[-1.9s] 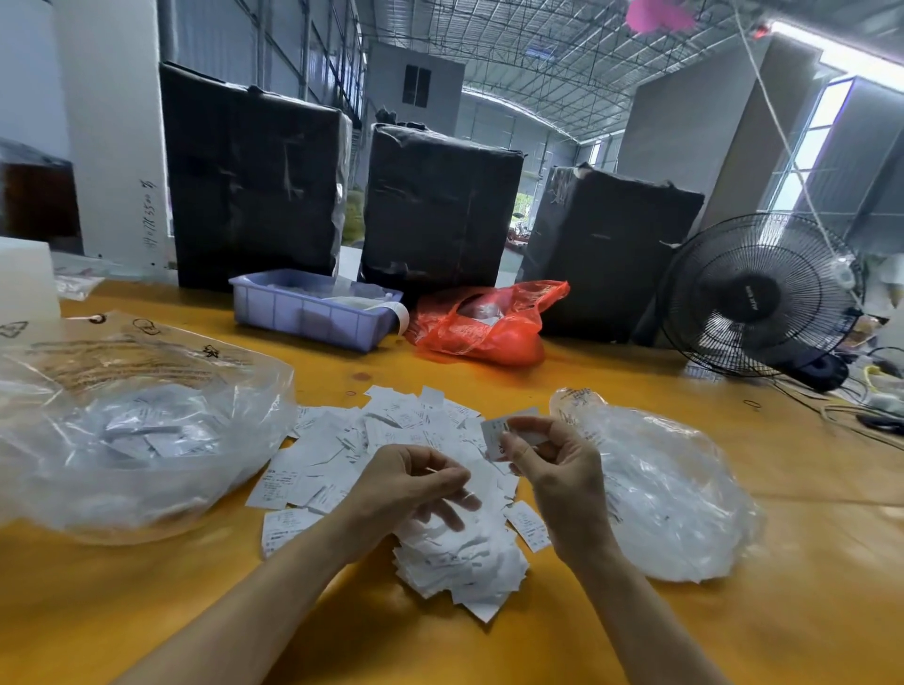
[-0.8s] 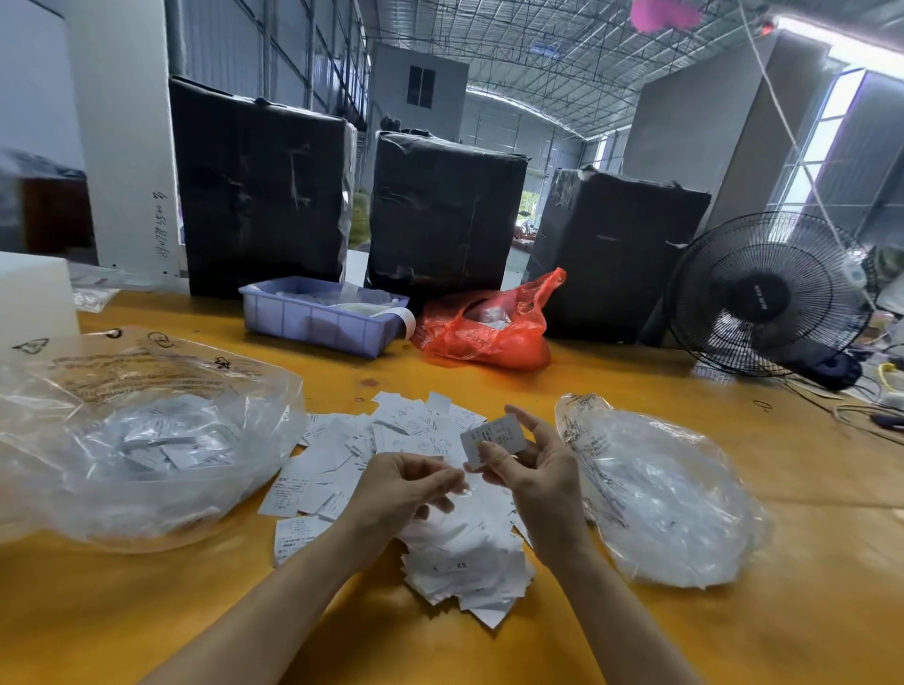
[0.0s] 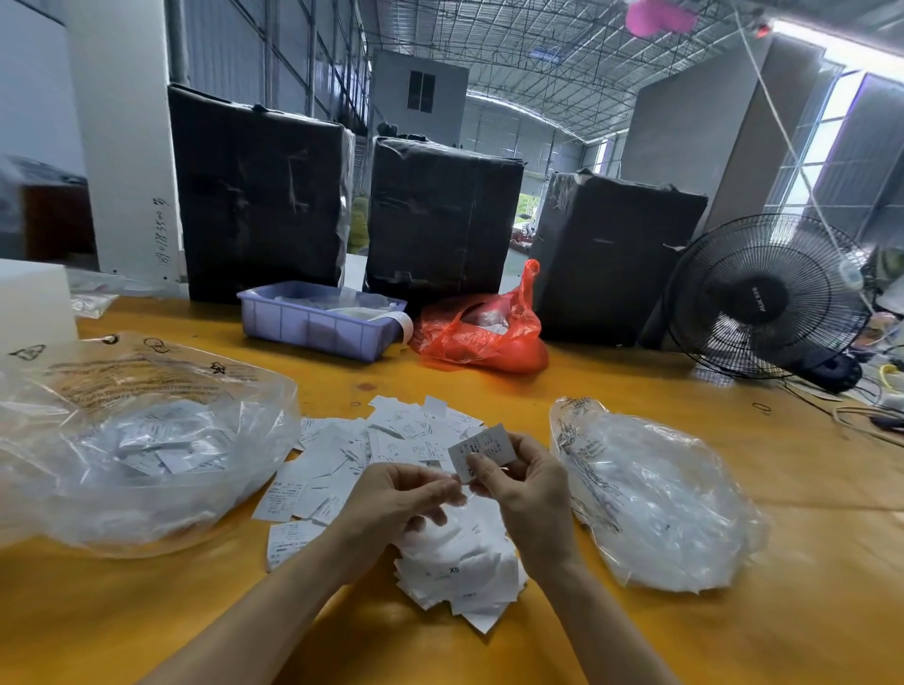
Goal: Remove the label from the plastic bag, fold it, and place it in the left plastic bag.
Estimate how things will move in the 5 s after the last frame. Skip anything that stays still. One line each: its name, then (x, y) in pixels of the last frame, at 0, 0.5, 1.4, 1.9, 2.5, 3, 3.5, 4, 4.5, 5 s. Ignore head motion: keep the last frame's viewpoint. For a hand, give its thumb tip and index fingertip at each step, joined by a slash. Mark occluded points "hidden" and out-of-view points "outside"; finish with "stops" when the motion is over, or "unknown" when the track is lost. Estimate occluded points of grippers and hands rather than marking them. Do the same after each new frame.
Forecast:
white printed label: (482, 451) (461, 472) (434, 490) (423, 495) (436, 502) (210, 385) hidden hidden hidden hidden
small clear plastic sleeve: (452, 496) (447, 482) (434, 490) (423, 495) (436, 499) (210, 385) hidden hidden hidden hidden
left hand: (461, 484)/(462, 496) (447, 466)/(449, 480) (443, 449)/(453, 478) (437, 445)/(453, 449) (441, 472)/(442, 483) (206, 381)/(196, 382) (291, 407)/(303, 379) (417, 495)/(432, 480) (402, 503)/(417, 493) (398, 499)/(418, 488)
right hand: (470, 455)/(476, 441) (469, 469)/(454, 485) (449, 475)/(445, 451) (437, 482)/(435, 467) (456, 469)/(457, 467) (472, 468)/(469, 463) (413, 522)/(431, 479) (623, 496)/(638, 507) (671, 506)/(666, 505) (652, 469)/(658, 455)

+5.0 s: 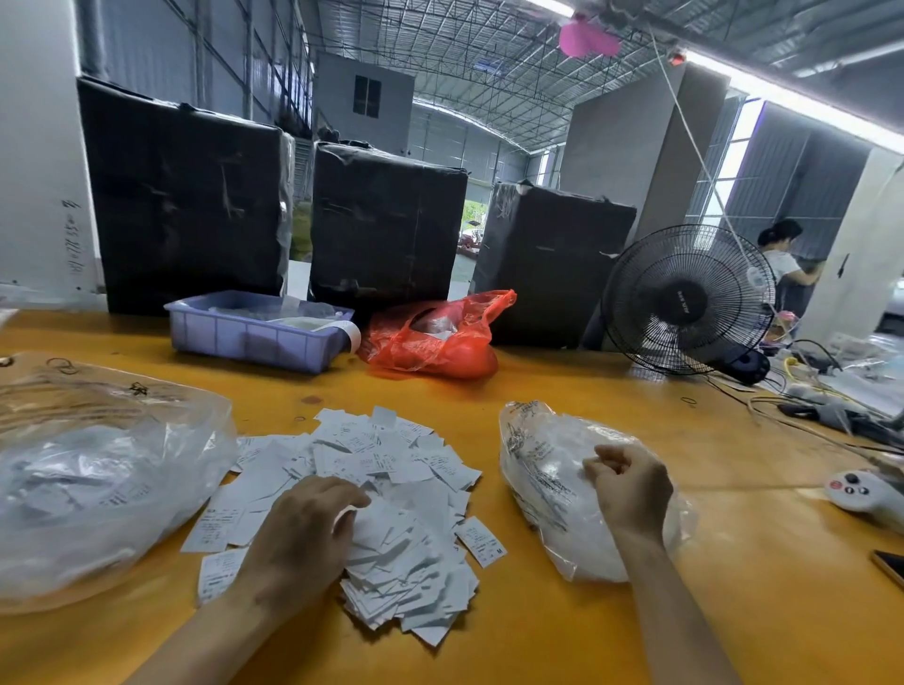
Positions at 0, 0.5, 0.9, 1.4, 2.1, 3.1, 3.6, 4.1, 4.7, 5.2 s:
white printed label: hidden hidden hidden hidden hidden hidden hidden hidden (432, 439) (422, 485)
small clear plastic sleeve: hidden hidden hidden (570, 454) (385, 485) (383, 497) (300, 466) (298, 465) (381, 499) (381, 492)
left hand: (345, 516)/(366, 503) (342, 533)/(365, 519) (353, 512)/(372, 495) (354, 507)/(373, 492) (376, 459)/(388, 468) (395, 510)/(384, 517) (282, 453)/(286, 451) (293, 453)/(295, 453) (382, 507)/(382, 510) (385, 491)/(388, 492)
right hand: (592, 466)/(598, 452) (574, 487)/(584, 492) (561, 478)/(569, 483) (564, 460)/(581, 466) (396, 500)/(396, 502) (392, 476)/(397, 453) (390, 472)/(378, 469) (355, 470)/(337, 463) (415, 465)/(408, 468) (391, 523)/(391, 523)

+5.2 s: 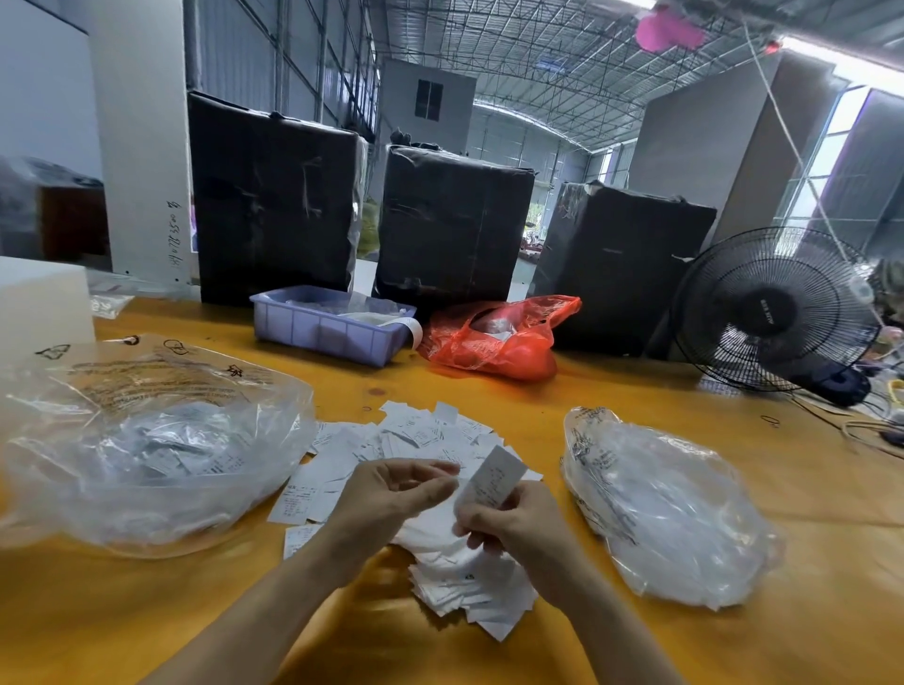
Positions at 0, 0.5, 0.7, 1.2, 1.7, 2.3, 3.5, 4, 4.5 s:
white printed label: (490, 482) (514, 456) (510, 449) (484, 464) (496, 461) (499, 453) (487, 469) (492, 461) (485, 468)
small clear plastic sleeve: (452, 484) (447, 491) (451, 504) (456, 506) (451, 503) (453, 505) (446, 496) (454, 506) (451, 504)
left hand: (456, 484)/(458, 485) (450, 481)/(451, 483) (458, 498)/(457, 499) (466, 506)/(462, 504) (460, 497)/(458, 494) (462, 501)/(461, 502) (450, 484)/(455, 488) (460, 492)/(463, 503) (457, 492)/(463, 495)
right hand: (458, 516)/(459, 516) (500, 469)/(500, 469) (494, 460)/(492, 457) (467, 478)/(468, 467) (476, 471)/(476, 465) (474, 467)/(475, 456) (466, 483)/(464, 471) (469, 476)/(473, 468) (461, 484)/(460, 473)

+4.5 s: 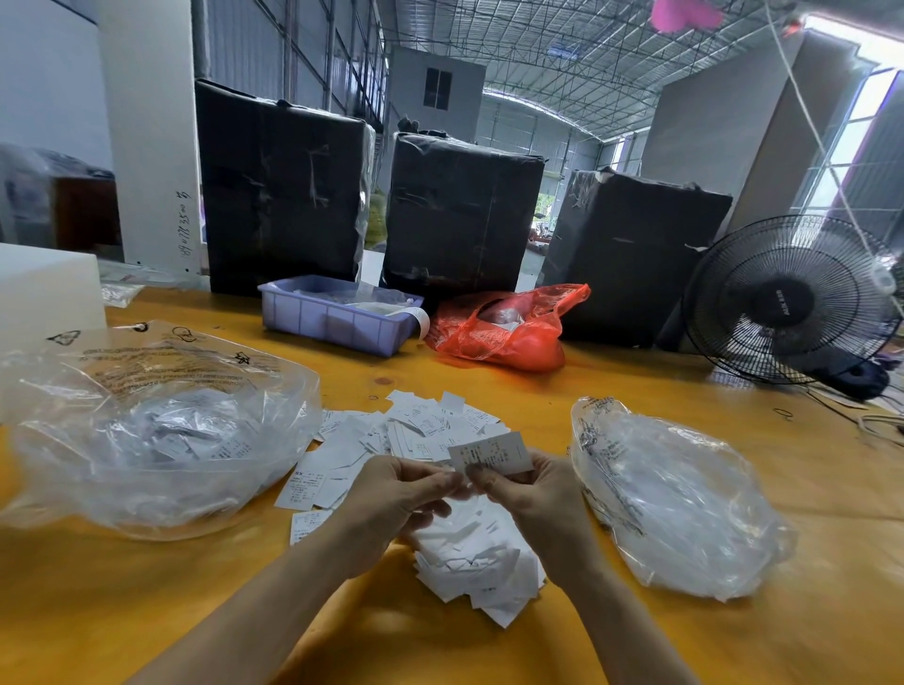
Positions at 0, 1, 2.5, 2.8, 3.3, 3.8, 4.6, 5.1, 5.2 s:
white printed label: (490, 456) (491, 480) (453, 498) (438, 496) (434, 495) (456, 476) (293, 450) (193, 435) (193, 435)
small clear plastic sleeve: (456, 491) (448, 496) (450, 501) (438, 496) (434, 495) (456, 476) (293, 450) (193, 435) (193, 435)
small clear plastic sleeve: hidden hidden hidden hidden hidden hidden hidden (507, 436) (474, 468)
left hand: (462, 480)/(468, 483) (455, 481)/(466, 486) (460, 476)/(462, 475) (447, 454)/(450, 460) (444, 443)/(449, 452) (447, 477)/(445, 489) (240, 383)/(244, 356) (481, 457)/(475, 475) (479, 445)/(484, 474)
right hand: (467, 472)/(466, 460) (468, 498)/(465, 494) (468, 475)/(472, 456) (458, 470)/(457, 470) (452, 482)/(452, 464) (495, 463)/(498, 455) (663, 485)/(660, 507) (523, 452)/(514, 451) (477, 472)/(472, 484)

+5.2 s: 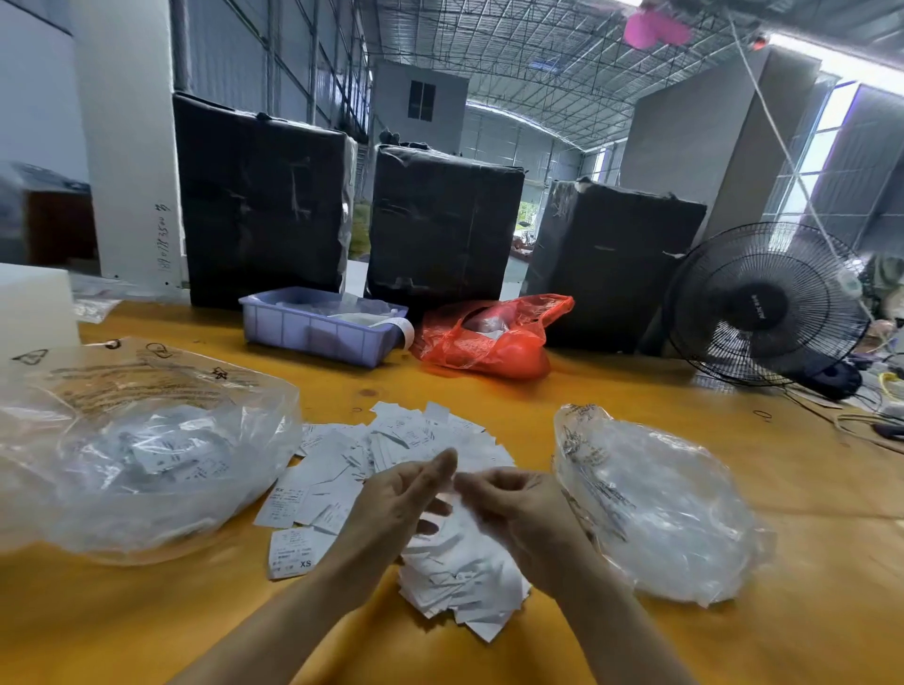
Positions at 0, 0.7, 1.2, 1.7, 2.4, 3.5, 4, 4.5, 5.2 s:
white printed label: hidden hidden hidden hidden hidden (466, 471) (469, 474) (471, 476) (465, 497)
small clear plastic sleeve: (455, 480) (410, 476) (423, 481) (425, 482) (440, 475) (418, 483) (434, 501) (435, 503) (434, 516)
left hand: (459, 456)/(466, 485) (402, 470)/(411, 469) (417, 478)/(414, 471) (434, 488)/(419, 459) (428, 485)/(421, 476) (419, 478)/(411, 474) (438, 495)/(437, 495) (438, 499)/(438, 495) (441, 525)/(433, 506)
right hand: (457, 484)/(454, 496) (654, 454)/(641, 442) (589, 410)/(591, 419) (427, 506)/(429, 507) (463, 458)/(458, 485) (465, 480)/(461, 474) (467, 469)/(466, 472) (470, 472)/(470, 474) (460, 492)/(463, 497)

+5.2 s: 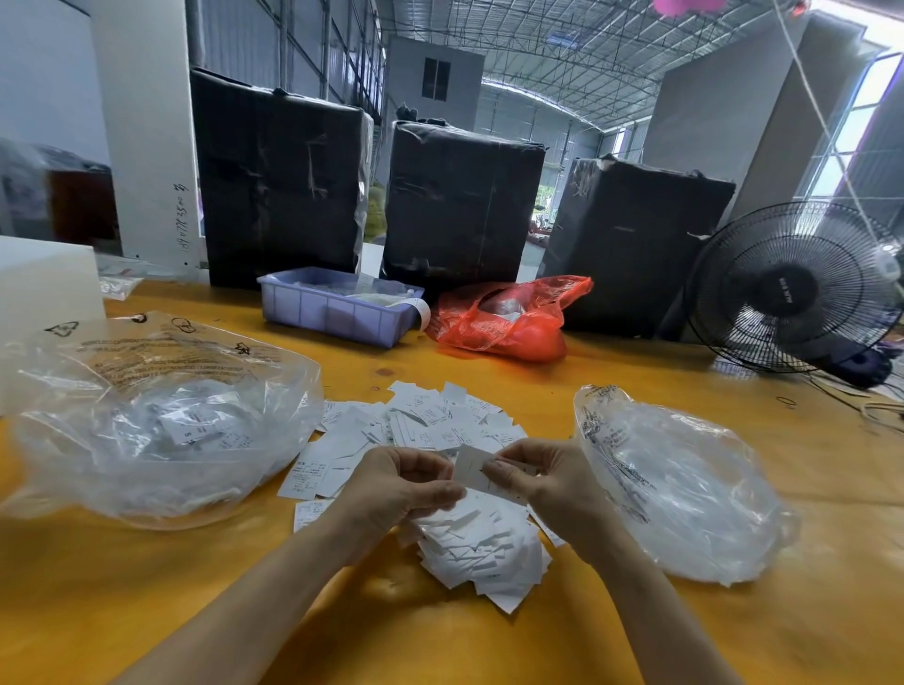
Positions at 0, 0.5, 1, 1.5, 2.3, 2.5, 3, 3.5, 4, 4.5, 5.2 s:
white printed label: (486, 473) (484, 490) (499, 466) (484, 489) (477, 504) (471, 504) (465, 485) (457, 471) (430, 491) (449, 450) hidden
small clear plastic sleeve: (455, 491) (456, 494) (457, 486) (455, 490) (462, 497) (464, 501) (462, 488) (454, 474) (430, 491) (449, 450) hidden
left hand: (461, 500)/(454, 482) (467, 507)/(456, 475) (465, 498)/(457, 468) (462, 505)/(454, 474) (466, 502)/(455, 464) (476, 511)/(466, 470) (469, 478)/(463, 470) (451, 441)/(453, 455) (438, 430)/(442, 449) (432, 452)/(427, 455) (164, 385)/(151, 347)
right hand: (481, 468)/(484, 473) (473, 488)/(479, 496) (494, 464)/(496, 474) (474, 487)/(480, 498) (476, 508)/(486, 521) (471, 510)/(484, 519) (471, 461)/(480, 420) (468, 468)/(472, 416) (449, 478)/(447, 457) (487, 458)/(485, 450) (632, 472)/(661, 487)

